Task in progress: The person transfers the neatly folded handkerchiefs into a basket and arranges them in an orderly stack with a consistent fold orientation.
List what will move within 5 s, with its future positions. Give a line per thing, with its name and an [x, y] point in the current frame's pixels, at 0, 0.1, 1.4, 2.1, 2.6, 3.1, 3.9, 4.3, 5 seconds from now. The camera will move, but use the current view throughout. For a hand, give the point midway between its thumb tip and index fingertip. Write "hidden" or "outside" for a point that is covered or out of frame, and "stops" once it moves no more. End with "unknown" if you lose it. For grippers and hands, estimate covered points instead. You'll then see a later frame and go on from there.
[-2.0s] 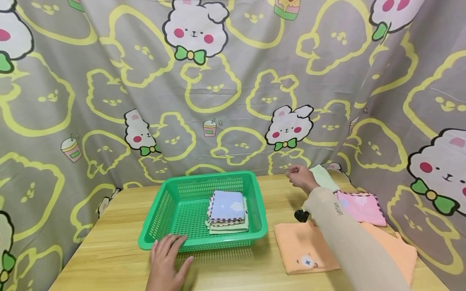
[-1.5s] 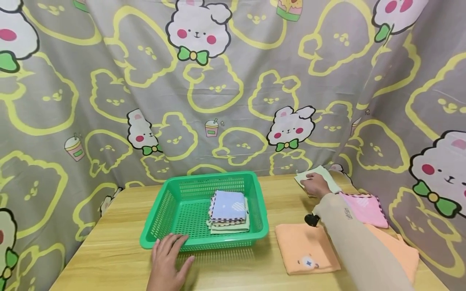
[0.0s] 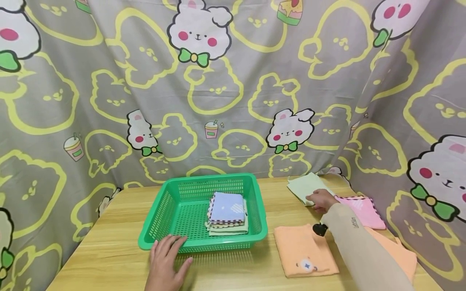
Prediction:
right hand: [313, 196] [313, 197] [312, 197] [315, 197] [318, 194] [318, 193] [318, 191] [316, 188] [315, 183]

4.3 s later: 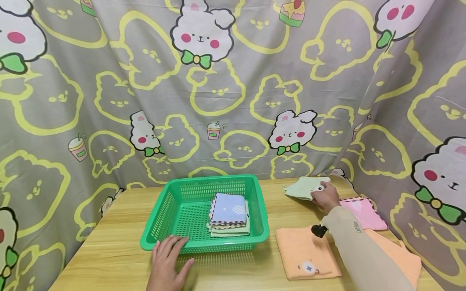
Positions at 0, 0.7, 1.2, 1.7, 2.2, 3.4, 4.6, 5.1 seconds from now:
light green folded handkerchief: [307, 188] [307, 185] [307, 183] [307, 181] [306, 180] [301, 173] [294, 168] [293, 166]
right hand: [319, 190] [317, 184] [317, 182] [316, 180] [315, 179] [310, 171] [304, 165] [303, 163]

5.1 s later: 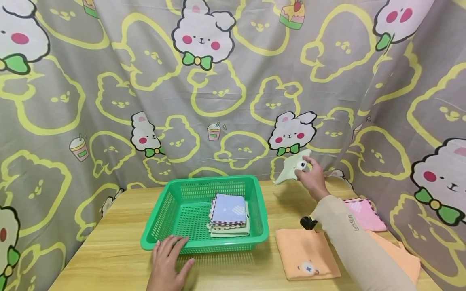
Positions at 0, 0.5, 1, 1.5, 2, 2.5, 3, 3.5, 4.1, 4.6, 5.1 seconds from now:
light green folded handkerchief: [293, 167] [290, 165] [288, 163] [284, 161] [280, 161] [276, 160] [272, 161] [268, 161] [265, 162] [260, 162] [258, 163]
right hand: [302, 164] [300, 163] [298, 160] [294, 158] [289, 157] [285, 156] [281, 156] [278, 156] [274, 157] [270, 156] [267, 158]

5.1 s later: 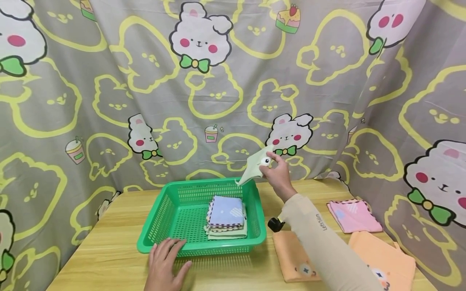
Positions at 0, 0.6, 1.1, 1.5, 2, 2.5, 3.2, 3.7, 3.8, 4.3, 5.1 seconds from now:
light green folded handkerchief: [255, 165] [250, 166] [249, 167] [247, 167] [245, 170] [242, 171] [239, 175] [235, 178] [235, 178] [230, 181] [227, 186]
right hand: [264, 160] [260, 161] [258, 161] [256, 161] [254, 163] [251, 166] [247, 169] [244, 171] [243, 171] [240, 173] [236, 176]

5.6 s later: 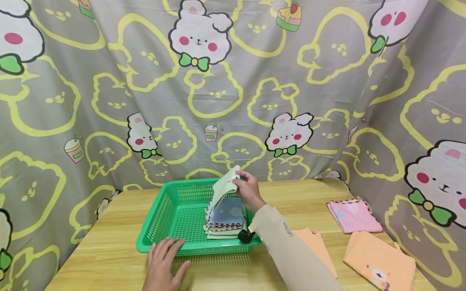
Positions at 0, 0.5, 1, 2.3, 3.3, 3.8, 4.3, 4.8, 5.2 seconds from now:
light green folded handkerchief: [224, 187] [223, 187] [222, 188] [213, 193] [216, 199] [219, 199] [221, 202] [223, 207] [224, 207]
right hand: [233, 177] [231, 177] [231, 178] [220, 183] [225, 188] [228, 188] [232, 190] [236, 198] [237, 198]

